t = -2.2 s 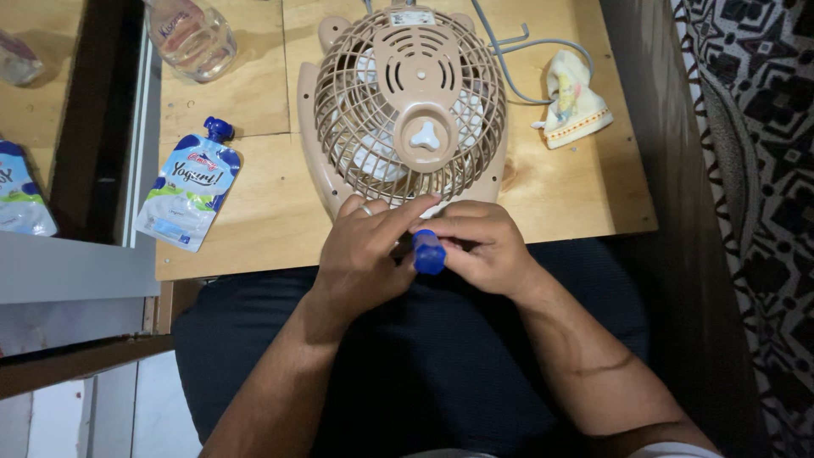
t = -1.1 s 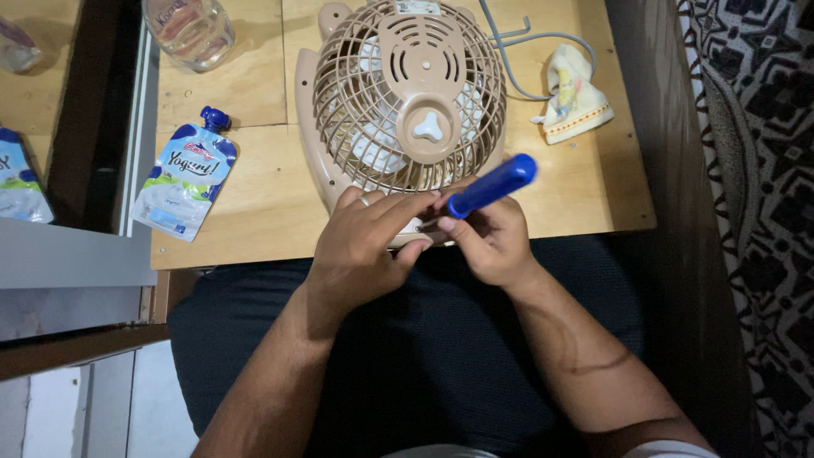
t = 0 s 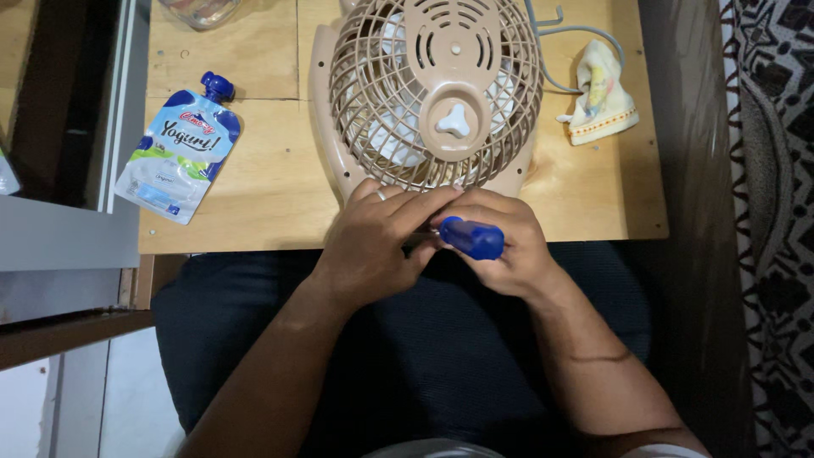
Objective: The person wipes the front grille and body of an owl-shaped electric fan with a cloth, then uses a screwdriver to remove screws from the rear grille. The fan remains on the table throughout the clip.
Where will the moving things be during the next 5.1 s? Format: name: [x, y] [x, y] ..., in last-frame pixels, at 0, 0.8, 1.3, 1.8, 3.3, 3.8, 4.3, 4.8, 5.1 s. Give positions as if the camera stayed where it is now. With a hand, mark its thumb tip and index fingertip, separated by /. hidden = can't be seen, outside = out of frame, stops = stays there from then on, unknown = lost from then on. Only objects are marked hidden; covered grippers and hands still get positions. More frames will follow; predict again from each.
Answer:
beige owl-shaped electric fan: [427, 99] [446, 100] [434, 99] [433, 97] [441, 102] [446, 104] [439, 108] stops
blue-handled screwdriver: [462, 235] [458, 231] [465, 242] [460, 234] [457, 248] [446, 239] [723, 190] [603, 163] [544, 135]
left hand: [437, 253]/[459, 188] [441, 254]/[470, 195] [439, 248]/[462, 196] [436, 251]/[459, 200] [438, 251]/[461, 203] [442, 255]/[466, 204] [457, 253]/[467, 233] stops
right hand: [445, 240]/[442, 223] [448, 241]/[450, 225] [441, 248]/[442, 227] [438, 240]/[441, 226] [439, 242]/[443, 233] [440, 244]/[448, 229] [614, 161]/[621, 155] [546, 163]/[546, 162] [520, 154]/[535, 154]

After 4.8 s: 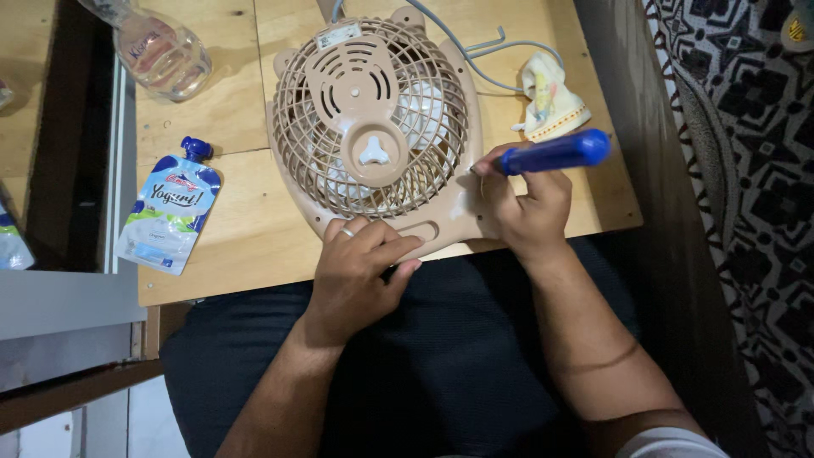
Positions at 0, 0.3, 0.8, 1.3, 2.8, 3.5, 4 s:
blue-handled screwdriver: [537, 156] [479, 140] [476, 138] [486, 147] [515, 181] [519, 186] [492, 215]
right hand: [486, 165]/[485, 164] [461, 161]/[475, 159] [476, 169]/[477, 161] [483, 167]/[480, 156] [496, 215]/[491, 204] [492, 217]/[488, 206] [485, 224]/[485, 216]

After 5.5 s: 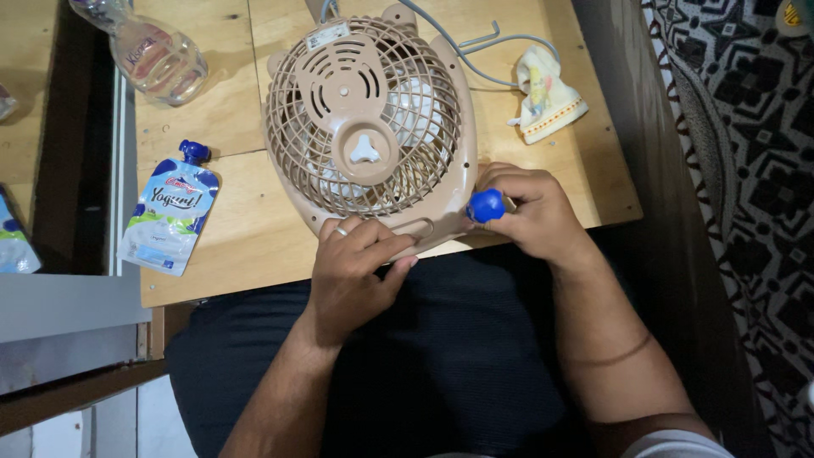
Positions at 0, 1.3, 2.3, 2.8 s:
beige owl-shaped electric fan: [369, 130] [374, 134] [386, 130] [390, 133]
blue-handled screwdriver: [485, 209] [516, 204] [443, 195] [399, 228]
left hand: [415, 262]/[414, 244] [327, 233]/[313, 199] [387, 254]/[368, 230] [380, 244]/[360, 249]
right hand: [473, 224]/[474, 216] [477, 231]/[471, 221] [396, 220]/[394, 217] [382, 238]/[383, 230]

